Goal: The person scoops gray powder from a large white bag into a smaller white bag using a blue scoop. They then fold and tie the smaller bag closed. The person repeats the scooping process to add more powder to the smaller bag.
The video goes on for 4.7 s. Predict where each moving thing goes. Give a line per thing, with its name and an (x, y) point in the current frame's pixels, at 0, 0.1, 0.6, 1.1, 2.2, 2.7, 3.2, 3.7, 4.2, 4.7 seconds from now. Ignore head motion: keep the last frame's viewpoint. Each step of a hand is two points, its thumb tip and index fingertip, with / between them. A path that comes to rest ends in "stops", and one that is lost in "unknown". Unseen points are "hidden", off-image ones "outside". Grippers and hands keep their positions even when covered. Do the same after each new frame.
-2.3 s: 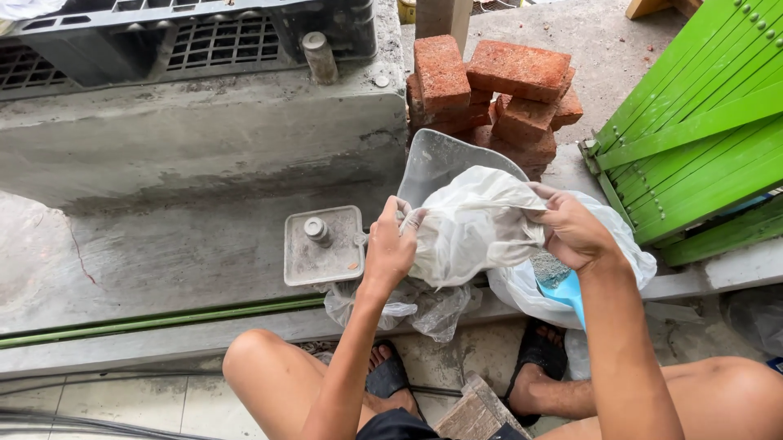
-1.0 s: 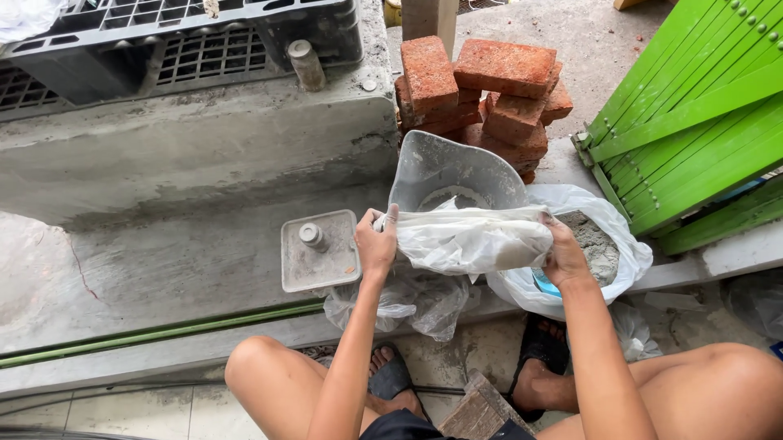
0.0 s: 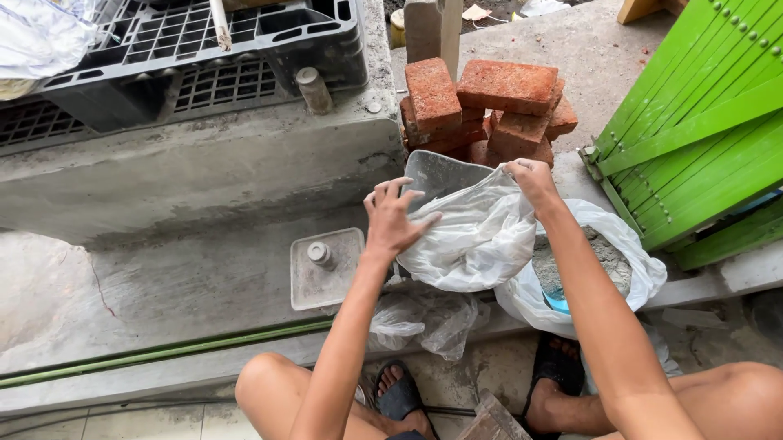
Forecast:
left hand: (436, 218)/(422, 199) (441, 219)/(427, 211) (416, 202)/(407, 185) (403, 228)/(393, 227) (447, 210)/(457, 193) (436, 209)/(457, 189) (445, 227)/(448, 223) (446, 231)/(450, 233) (437, 242)/(436, 246) (463, 269)/(452, 221)
right hand: (503, 167)/(502, 174) (499, 163)/(501, 171) (468, 171)/(479, 176) (482, 152)/(471, 143) (472, 227)/(470, 220) (473, 237)/(470, 224) (461, 217)/(463, 203) (467, 234)/(463, 218) (484, 243)/(482, 235) (470, 234)/(467, 208)

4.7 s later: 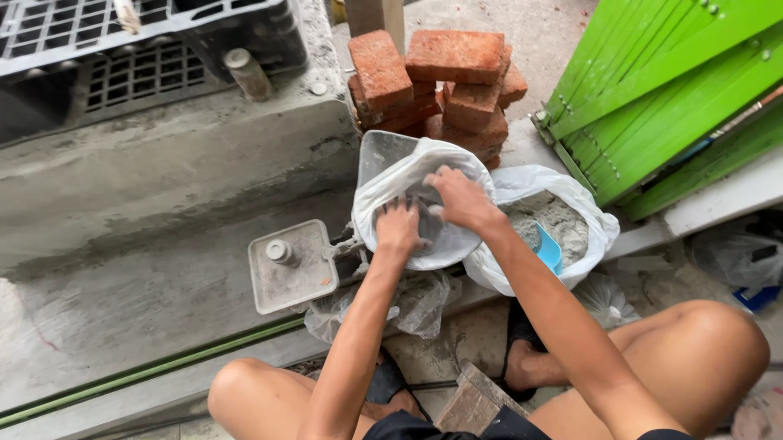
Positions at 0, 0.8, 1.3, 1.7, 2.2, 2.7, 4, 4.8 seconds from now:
blue plastic scoop: (548, 249) (539, 257) (571, 241) (550, 239) (537, 249) (543, 254) (557, 236) (543, 175)
left hand: (432, 246)/(415, 199) (501, 309)/(480, 287) (518, 279)/(470, 270) (518, 274)/(480, 267) (522, 268)/(490, 257) (507, 271)/(481, 264) (506, 254)/(478, 253) (467, 283)/(467, 286)
right hand: (435, 211)/(429, 184) (541, 266)/(555, 279) (574, 269)/(593, 267) (547, 263)/(563, 261) (532, 268)/(550, 274) (549, 276)/(557, 287) (565, 267)/(562, 279) (577, 204)/(595, 228)

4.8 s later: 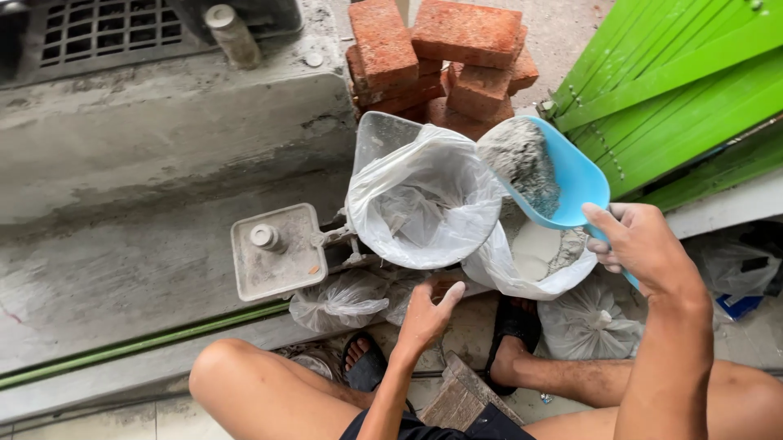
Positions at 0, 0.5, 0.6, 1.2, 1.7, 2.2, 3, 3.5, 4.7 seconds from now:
blue plastic scoop: (553, 175) (467, 190) (467, 191) (473, 192) (476, 190) (464, 192) (458, 205) (456, 203) (458, 197)
left hand: (462, 283)/(461, 285) (420, 259)/(423, 278) (419, 260)/(424, 275) (422, 263)/(433, 281) (423, 261)/(438, 278) (422, 259)/(439, 280) (421, 266)/(440, 283) (419, 266)/(437, 293) (416, 264)/(431, 290)
right hand: (585, 207)/(601, 234) (499, 209)/(530, 231) (497, 210)/(530, 231) (503, 214)/(539, 230) (508, 215)/(541, 230) (495, 216)/(518, 221) (487, 224)/(510, 229) (485, 224)/(505, 227) (494, 224)/(515, 230)

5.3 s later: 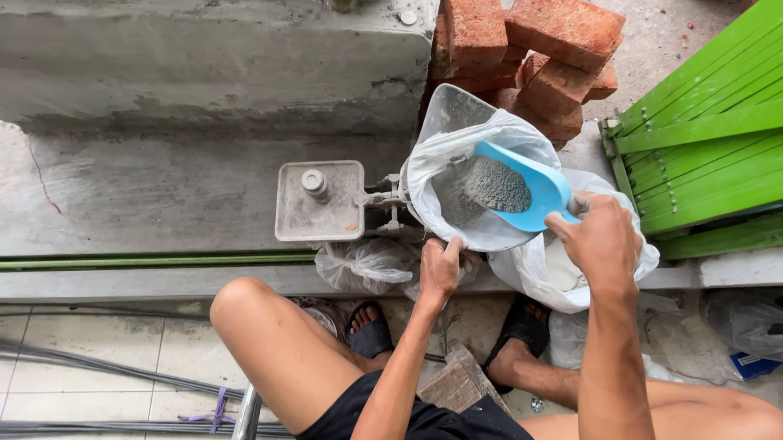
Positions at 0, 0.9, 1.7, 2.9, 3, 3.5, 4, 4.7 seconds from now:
blue plastic scoop: (520, 187) (526, 188) (548, 190) (492, 203) (489, 201) (506, 186) (553, 169) (578, 160)
left hand: (468, 243)/(477, 270) (470, 243)/(478, 270) (468, 247)/(474, 271) (393, 183)/(398, 198) (396, 175)/(399, 189) (417, 141)/(410, 142) (461, 145)/(460, 135) (455, 124)/(460, 126)
right hand: (552, 217)/(562, 225) (554, 220)/(566, 229) (564, 239)/(584, 240) (515, 226)/(526, 226) (508, 222)/(520, 226) (527, 224)/(544, 220) (581, 220)/(597, 209) (590, 215)/(617, 219)

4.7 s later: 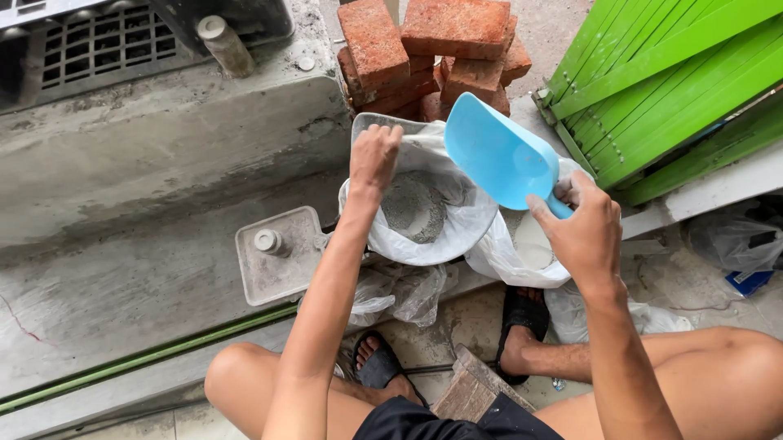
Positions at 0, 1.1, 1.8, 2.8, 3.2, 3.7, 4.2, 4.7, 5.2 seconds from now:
blue plastic scoop: (502, 153) (545, 235) (525, 236) (526, 230) (535, 221) (567, 207) (566, 154) (477, 182) (468, 183)
left hand: (390, 144)/(394, 144) (374, 200)/(369, 197) (373, 196)/(373, 200) (375, 197)/(375, 200) (373, 197)/(374, 199) (375, 197)/(375, 199) (372, 205)/(368, 188) (355, 199)/(357, 180) (355, 198)/(354, 180)
right hand: (528, 201)/(555, 198) (547, 260)/(565, 248) (526, 252)/(536, 258) (531, 249)/(529, 259) (544, 250)/(544, 259) (584, 242)/(581, 253) (607, 191)/(611, 204) (515, 201)/(531, 213) (499, 203)/(523, 214)

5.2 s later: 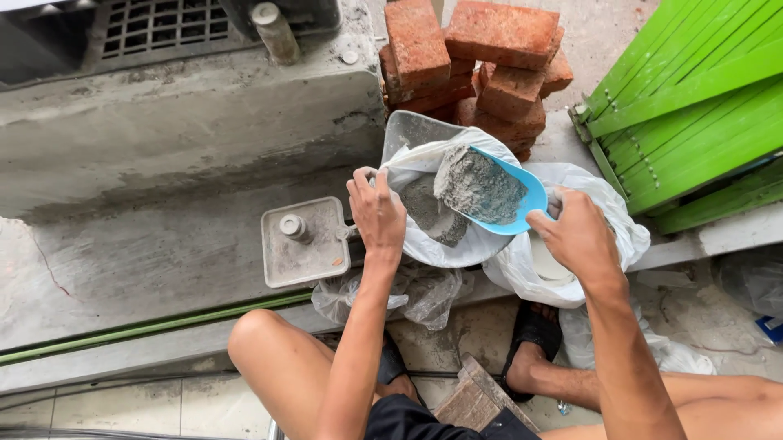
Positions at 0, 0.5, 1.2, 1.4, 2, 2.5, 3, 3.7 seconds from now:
blue plastic scoop: (498, 192) (512, 191) (504, 191) (506, 194) (506, 195) (513, 196) (503, 197) (497, 195)
right hand: (528, 215)/(551, 229) (550, 221)/(579, 230) (541, 220)/(569, 229) (543, 225)/(574, 232) (544, 227)/(570, 233) (548, 228)/(578, 234) (542, 228)/(568, 236) (532, 224)/(551, 233)

